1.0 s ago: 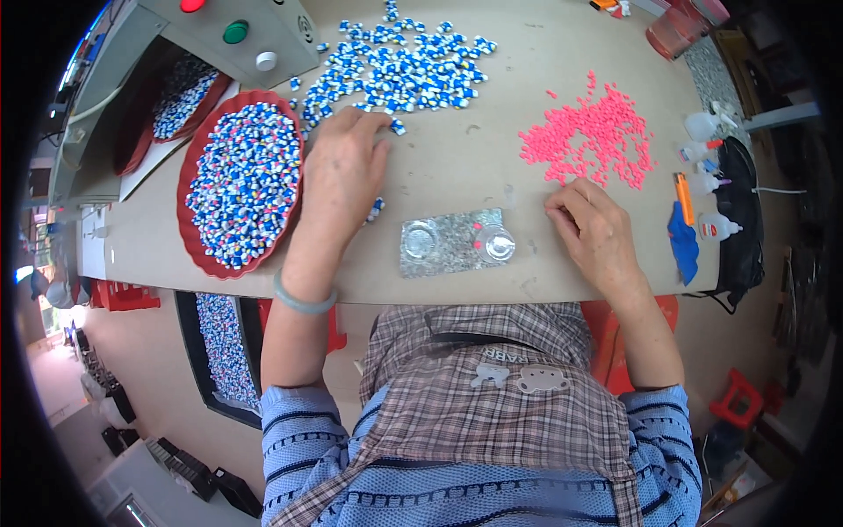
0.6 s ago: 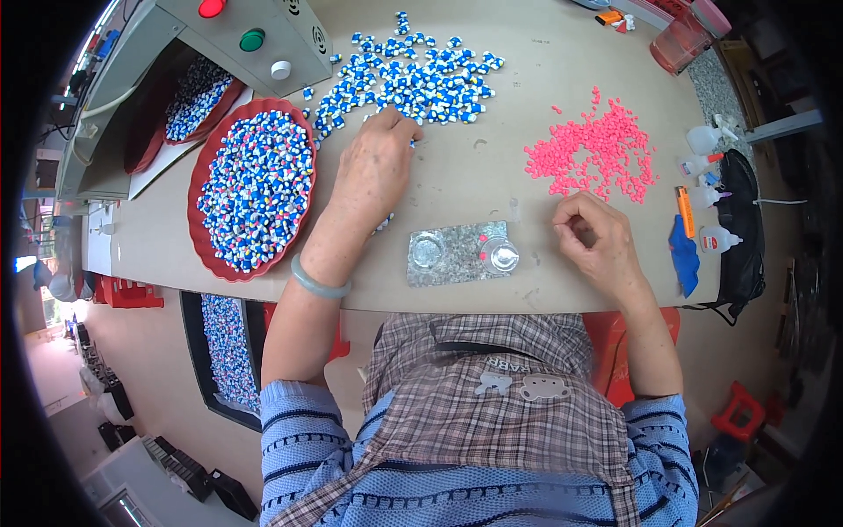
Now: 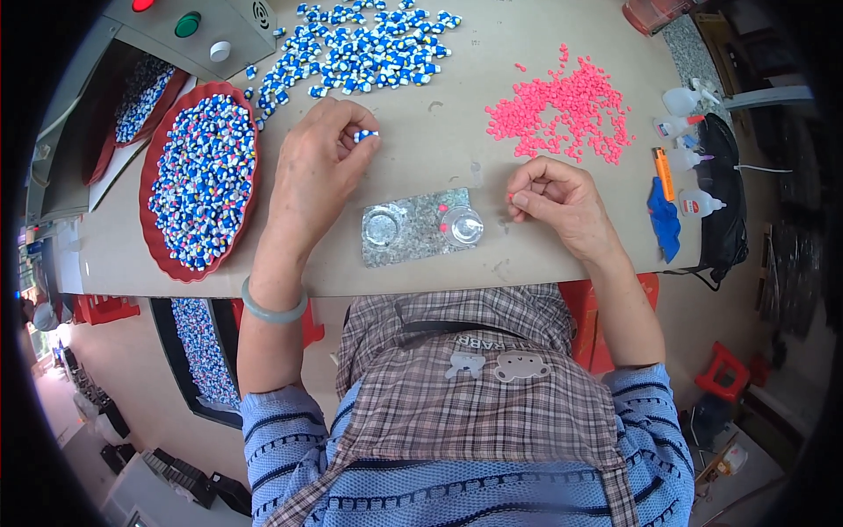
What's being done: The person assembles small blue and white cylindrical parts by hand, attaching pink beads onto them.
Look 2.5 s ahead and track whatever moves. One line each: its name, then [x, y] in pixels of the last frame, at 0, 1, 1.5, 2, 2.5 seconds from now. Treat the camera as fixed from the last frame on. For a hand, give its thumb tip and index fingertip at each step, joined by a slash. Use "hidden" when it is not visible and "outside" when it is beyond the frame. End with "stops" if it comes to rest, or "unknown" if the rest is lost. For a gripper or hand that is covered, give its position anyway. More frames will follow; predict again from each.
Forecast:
small blue and white cylindrical part: [365, 134] [406, 198] [434, 217] [467, 233] [463, 237]
small pink bead: [510, 199] [488, 230] [488, 233] [480, 234] [470, 234]
left hand: [371, 141]/[367, 129] [405, 209]/[413, 185] [428, 225]/[433, 203] [460, 241]/[465, 225] [442, 236]/[449, 226]
right hand: [515, 195]/[512, 190] [494, 230]/[521, 202] [493, 231]/[522, 205] [487, 233]/[521, 206] [496, 220]/[518, 209]

